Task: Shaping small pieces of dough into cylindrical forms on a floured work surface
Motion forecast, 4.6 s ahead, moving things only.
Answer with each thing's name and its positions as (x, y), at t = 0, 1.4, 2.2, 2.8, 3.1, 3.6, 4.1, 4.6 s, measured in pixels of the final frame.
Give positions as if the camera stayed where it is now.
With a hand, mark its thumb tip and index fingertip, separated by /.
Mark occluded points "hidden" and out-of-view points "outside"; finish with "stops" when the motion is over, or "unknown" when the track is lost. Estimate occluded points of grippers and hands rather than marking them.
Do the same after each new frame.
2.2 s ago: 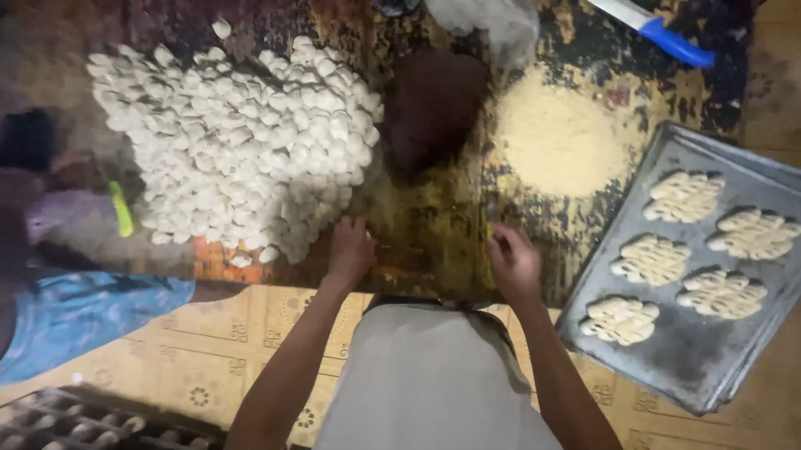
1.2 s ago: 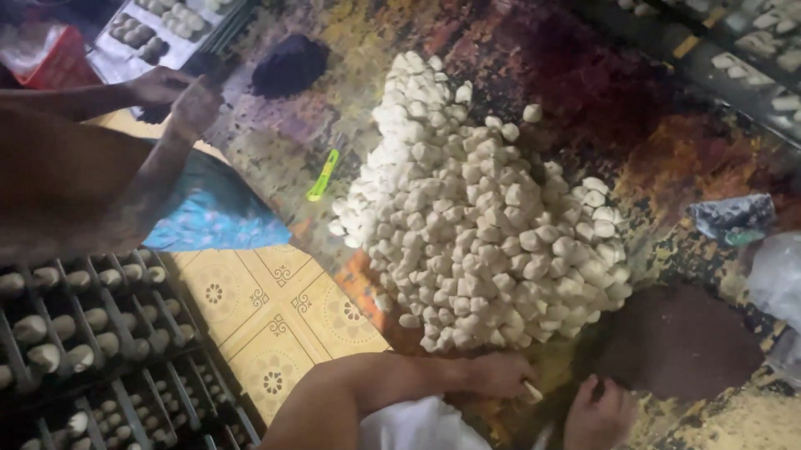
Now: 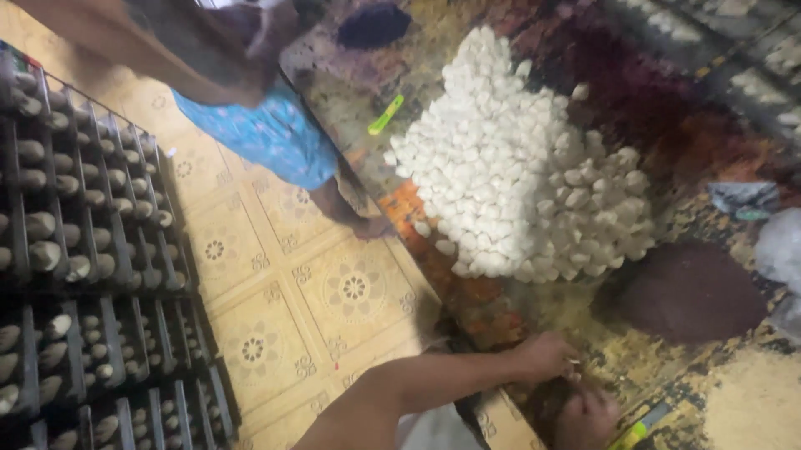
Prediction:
small white dough piece: (573, 369) (568, 370) (575, 343) (581, 323) stops
small white dough piece: hidden hidden hidden hidden (577, 289) (550, 359) (557, 361) (557, 367)
left hand: (569, 370)/(579, 364) (573, 379)/(586, 363) (569, 373)/(574, 364) (617, 224)/(630, 219) (598, 287)/(605, 272) (565, 358)/(567, 352) (560, 367)/(558, 372) (548, 366)/(562, 353)
right hand: (582, 399)/(579, 380) (568, 371)/(579, 376) (565, 376)/(576, 365) (604, 326)/(612, 322) (640, 325)/(652, 324) (611, 349)/(619, 352) (536, 387)/(552, 372) (554, 366)/(561, 363)

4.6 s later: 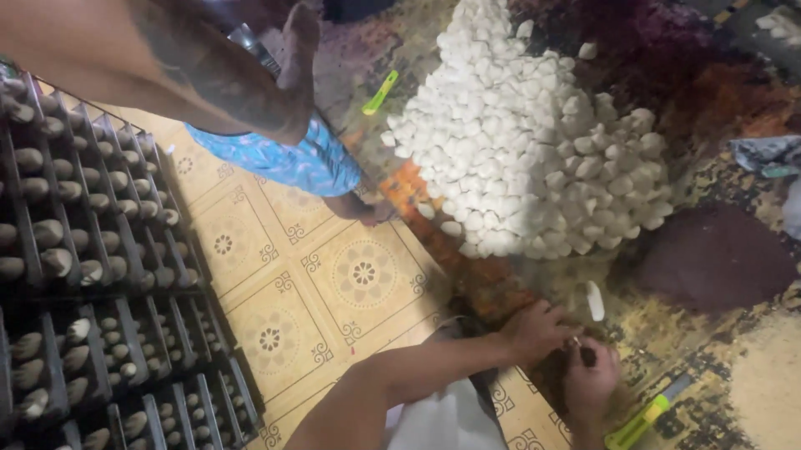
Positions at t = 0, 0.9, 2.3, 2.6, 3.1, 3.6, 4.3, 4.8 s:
small white dough piece: (574, 341) (576, 349) (550, 344) (622, 316) (610, 316) stops
left hand: (565, 342)/(580, 328) (565, 345)/(579, 333) (555, 348)/(575, 324) (587, 319)/(611, 304) (612, 187)/(612, 186) (536, 299)/(549, 275) (514, 318)/(516, 316) (568, 349)/(557, 356)
right hand: (571, 341)/(578, 339) (572, 351)/(586, 341) (561, 353)/(566, 350) (627, 320)/(636, 321) (674, 316)/(684, 315) (678, 301)/(686, 304) (533, 291)/(534, 283) (579, 374)/(584, 362)

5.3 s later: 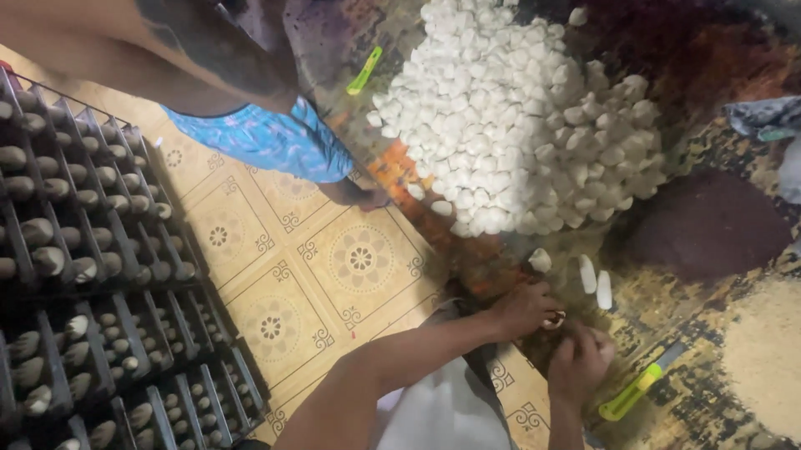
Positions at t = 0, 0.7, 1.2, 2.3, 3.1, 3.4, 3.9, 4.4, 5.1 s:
small white dough piece: (554, 320) (546, 317) (544, 323) (537, 325) (575, 286) stops
small white dough piece: (539, 260) (539, 260) (539, 260) (539, 260) (530, 292) (548, 301) (551, 323) (546, 315) (543, 323)
left hand: (557, 318)/(555, 313) (535, 321)/(557, 311) (537, 322)/(552, 303) (538, 320)/(555, 301) (546, 290)/(546, 286) (562, 302)/(562, 296) (559, 326)/(559, 321) (539, 320)/(546, 311) (538, 324)/(546, 316)
right hand: (569, 336)/(567, 319) (550, 327)/(556, 328) (551, 340)/(552, 334) (546, 335)/(553, 328) (696, 278)/(696, 278) (668, 284)/(666, 282) (561, 339)/(573, 324) (553, 319)/(556, 311) (548, 334)/(553, 321)

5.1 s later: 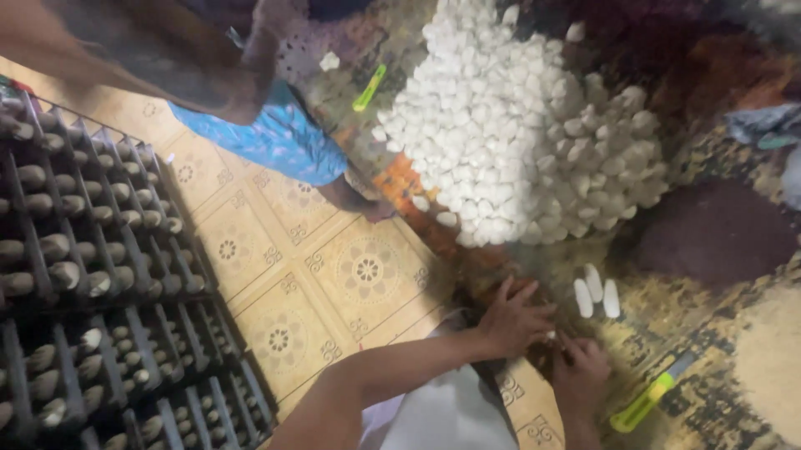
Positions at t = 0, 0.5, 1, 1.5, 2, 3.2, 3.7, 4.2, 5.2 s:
small white dough piece: (551, 335) (552, 335) (552, 338) (537, 334) (602, 320) (594, 311) stops
small white dough piece: hidden hidden hidden hidden hidden hidden hidden (534, 184) (542, 314)
left hand: (545, 336)/(553, 328) (550, 339)/(560, 328) (543, 349)/(557, 340) (535, 339)/(552, 324) (569, 309)/(585, 298) (503, 192)/(502, 189) (513, 198)/(516, 177) (547, 176)/(542, 178) (546, 319)/(542, 317)
right hand: (556, 346)/(560, 332) (557, 350)/(565, 332) (558, 356)/(561, 342) (557, 348)/(553, 335) (602, 334)/(614, 335) (647, 275)/(674, 260) (665, 273)/(687, 265) (660, 285)/(670, 296) (573, 332)/(572, 327)

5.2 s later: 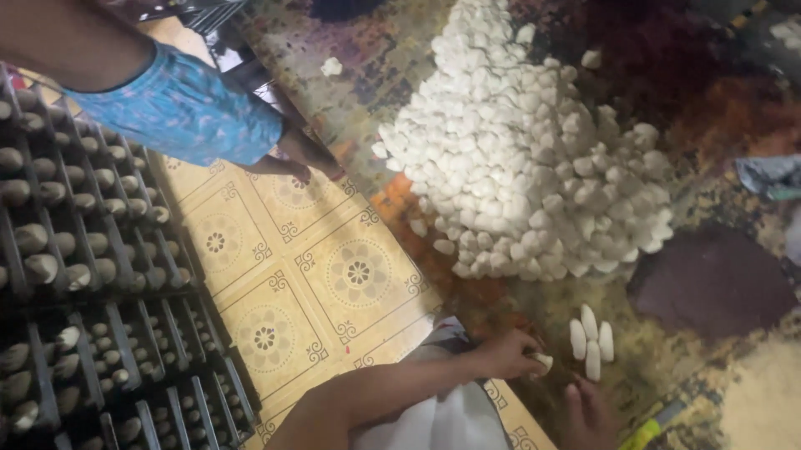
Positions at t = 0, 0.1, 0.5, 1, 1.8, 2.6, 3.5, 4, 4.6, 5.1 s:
small white dough piece: (541, 363) (552, 373) (555, 374) (541, 372) (545, 376) (538, 378) (538, 382) (547, 393) stops
left hand: (545, 369)/(540, 364) (551, 373)/(549, 376) (565, 393)/(551, 395) (540, 369)/(545, 370) (536, 382)/(548, 370) (532, 383)/(544, 372) (539, 390)/(549, 377) (542, 399)/(549, 386) (541, 392)/(552, 379) (543, 397)/(556, 378)
right hand: (573, 388)/(571, 380) (577, 405)/(579, 399) (548, 398)/(560, 380) (555, 382)/(561, 371) (551, 382)/(552, 378) (537, 390)/(546, 373) (543, 388)/(554, 378) (548, 397)/(554, 391) stops

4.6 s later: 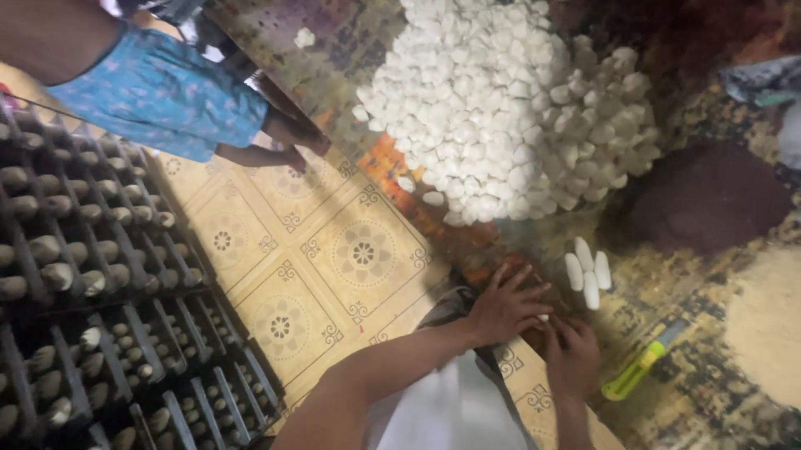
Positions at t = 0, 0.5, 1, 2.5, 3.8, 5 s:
small white dough piece: (543, 319) (545, 320) (545, 313) (565, 272) (563, 284) (563, 284)
left hand: (539, 323)/(550, 310) (542, 326)/(553, 308) (545, 322)/(548, 311) (525, 312)/(540, 291) (518, 294)/(530, 290) (525, 316)/(536, 287)
right hand: (552, 329)/(554, 321) (546, 330)/(557, 324) (546, 325)/(556, 313) (563, 282)/(573, 280) (650, 247)/(661, 256) (533, 318)/(536, 308)

